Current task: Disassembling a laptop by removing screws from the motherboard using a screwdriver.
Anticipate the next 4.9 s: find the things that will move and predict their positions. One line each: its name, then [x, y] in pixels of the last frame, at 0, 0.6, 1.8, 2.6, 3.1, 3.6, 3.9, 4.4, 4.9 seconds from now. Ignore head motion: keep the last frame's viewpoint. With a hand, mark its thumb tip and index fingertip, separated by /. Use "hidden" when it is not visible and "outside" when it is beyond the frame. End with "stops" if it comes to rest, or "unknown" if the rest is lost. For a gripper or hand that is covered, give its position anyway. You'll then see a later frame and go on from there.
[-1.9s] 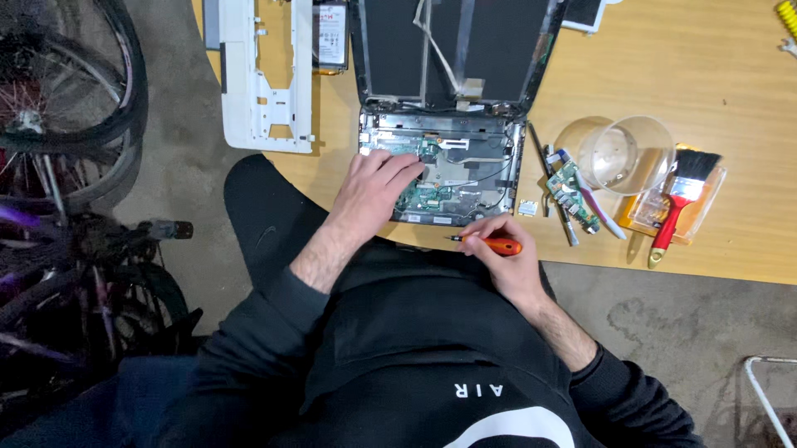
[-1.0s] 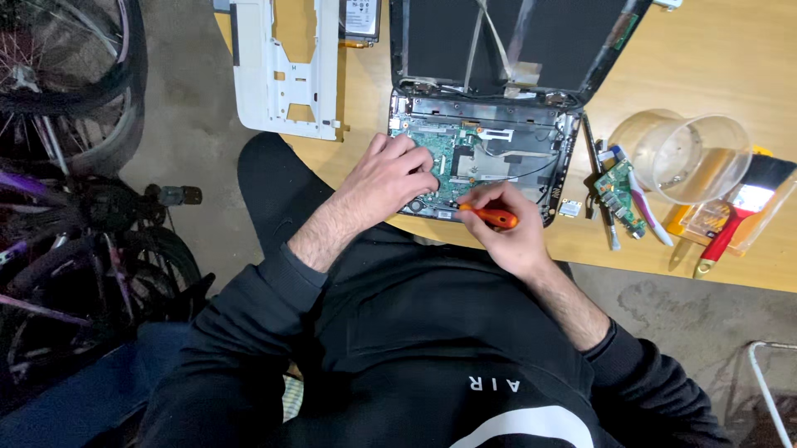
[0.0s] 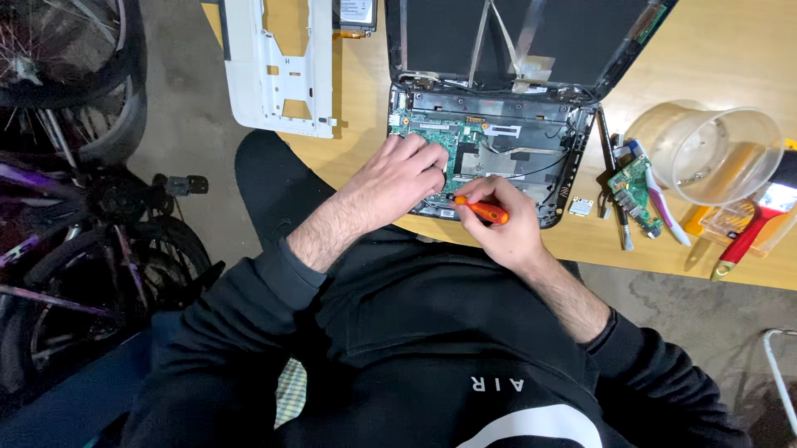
orange-handled precision screwdriver: [483, 210] [485, 213] [488, 207] [465, 169] [467, 167] [466, 173] [466, 171] [467, 172] [480, 203]
left hand: [435, 188]/[429, 187] [438, 187]/[431, 188] [428, 218]/[431, 199] [425, 215]/[430, 195] [427, 214]/[429, 193] [426, 213]/[431, 194] [424, 213]/[431, 194] [426, 212]/[430, 195] [438, 230]/[432, 204]
right hand: [458, 204]/[471, 203] [460, 206]/[475, 206] [458, 209]/[479, 198] [443, 185]/[466, 157] [448, 181]/[465, 156] [448, 183]/[466, 165] [447, 180]/[466, 164] [447, 181]/[468, 165] [458, 212]/[480, 196]

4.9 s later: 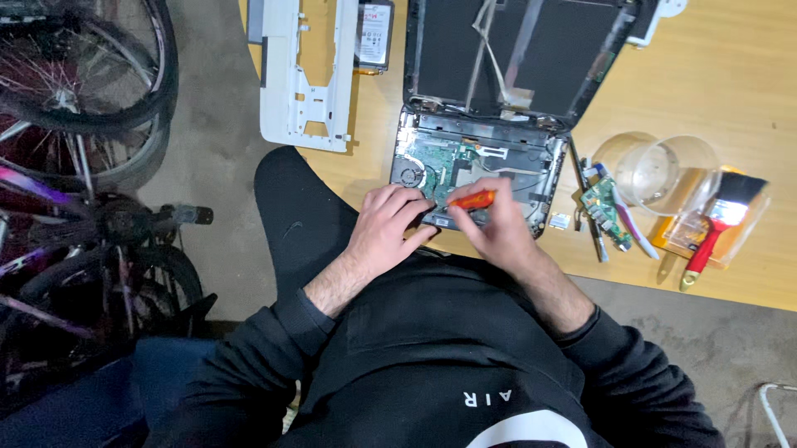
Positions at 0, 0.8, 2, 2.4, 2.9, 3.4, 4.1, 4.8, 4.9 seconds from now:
orange-handled precision screwdriver: [471, 200] [506, 262] [483, 256] [517, 252] [522, 246] [521, 250] [508, 256] [512, 263] [519, 263]
left hand: [435, 230]/[429, 206] [465, 253]/[465, 255] [451, 255]/[451, 263] [454, 258]/[437, 259] [457, 257]/[451, 257] [466, 261]/[463, 266] [459, 253]/[464, 250] [470, 261]/[472, 259] [471, 265]/[472, 259]
right hand: [452, 209]/[471, 193] [496, 263]/[496, 250] [496, 248]/[486, 242] [498, 255]/[510, 240] [517, 240]/[515, 237] [517, 245]/[516, 243] [498, 255]/[500, 244] [496, 261]/[508, 254] [496, 267]/[513, 253]

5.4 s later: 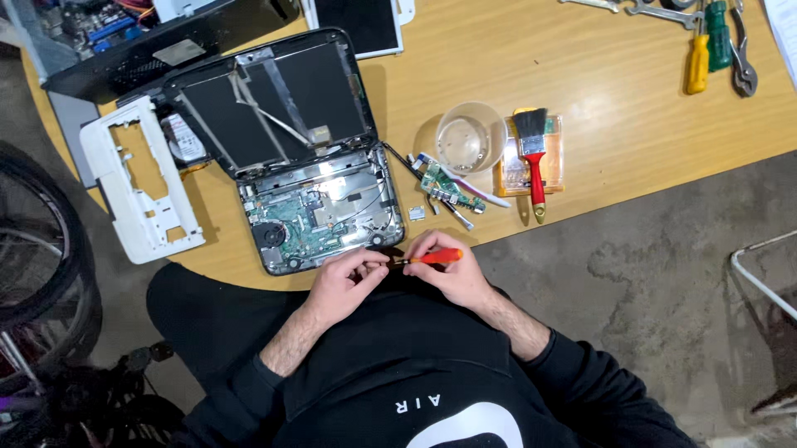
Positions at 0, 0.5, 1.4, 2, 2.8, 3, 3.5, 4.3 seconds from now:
orange-handled precision screwdriver: [433, 258] [475, 213] [501, 139] [540, 169] [529, 148] [517, 139] [497, 137] [494, 143]
left hand: [383, 268]/[387, 260] [426, 219]/[413, 220] [467, 173]/[437, 84] [471, 176]/[447, 99] [472, 175]/[451, 99] [472, 174]/[445, 96] stops
right hand: [405, 270]/[415, 260] [453, 215]/[466, 208] [488, 138]/[507, 127] [526, 164]/[540, 155] [520, 145]/[536, 140] [507, 137]/[520, 130] [487, 138]/[492, 129] [484, 145]/[487, 137]

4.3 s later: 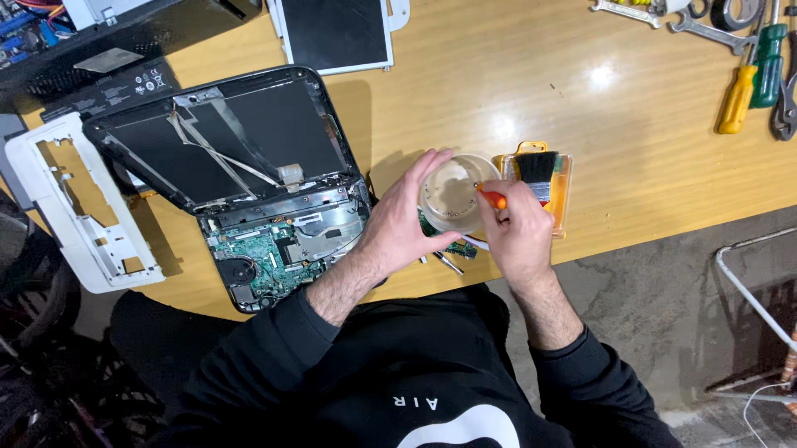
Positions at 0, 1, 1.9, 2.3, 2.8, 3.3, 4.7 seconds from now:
orange-handled precision screwdriver: [492, 198] [489, 194] [400, 277] [356, 266] [360, 271] [344, 302] [341, 306]
left hand: [458, 239]/[432, 151] [461, 230]/[436, 168] [285, 305]/[279, 305] [293, 288]/[284, 288] [288, 279]/[283, 283] [298, 280]/[293, 277] [310, 285]/[309, 270]
right hand: [481, 196]/[485, 193] [477, 189]/[482, 187] [393, 273]/[387, 282] [333, 276]/[333, 267] [346, 266]/[340, 270] [326, 294]/[337, 291] [326, 294]/[333, 300]

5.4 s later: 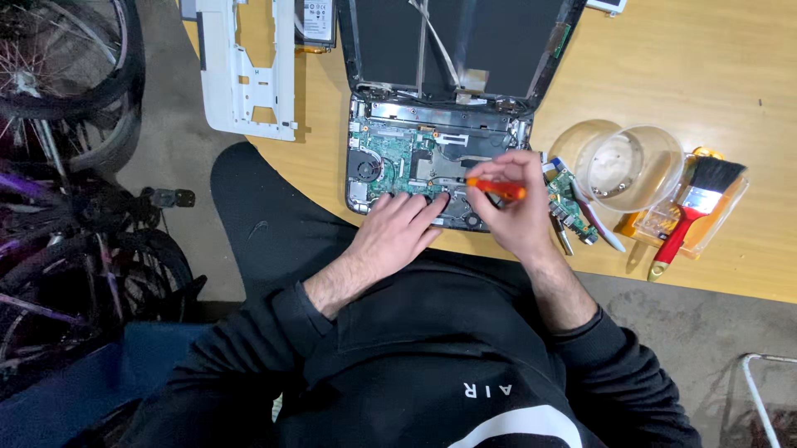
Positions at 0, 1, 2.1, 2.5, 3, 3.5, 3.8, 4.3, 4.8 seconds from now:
orange-handled precision screwdriver: [496, 188] [481, 173] [479, 174] [481, 174] [478, 175] [505, 178] [463, 194] [453, 196] [452, 198]
right hand: [467, 188]/[493, 161] [456, 182]/[481, 161] [459, 182]/[480, 163] [459, 184]/[480, 163] [460, 184]/[477, 163] [486, 184]/[494, 184] [459, 189]/[456, 184] [452, 185]/[451, 187] [454, 190]/[451, 189]

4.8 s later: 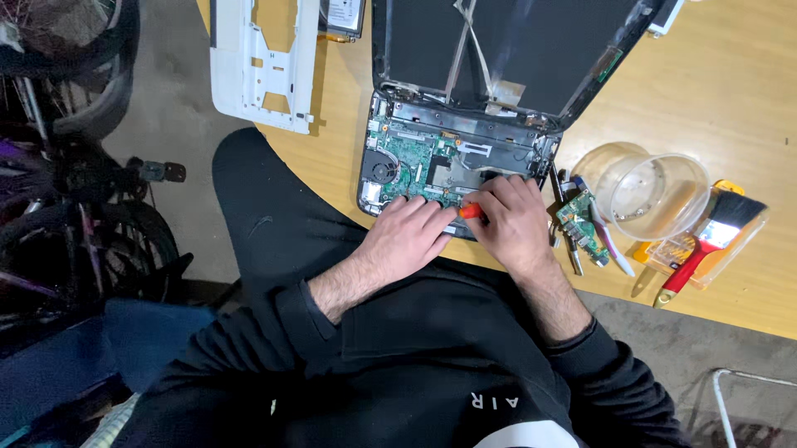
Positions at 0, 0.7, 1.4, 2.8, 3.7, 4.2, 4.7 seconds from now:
orange-handled precision screwdriver: [470, 212] [468, 209] [467, 212] [473, 226] [523, 213] [510, 194] [500, 194]
right hand: [472, 203]/[469, 202] [470, 209]/[470, 200] [468, 212]/[467, 198] [462, 208]/[473, 209] [505, 193]/[498, 196] [479, 195]/[512, 178] [473, 195]/[503, 184]

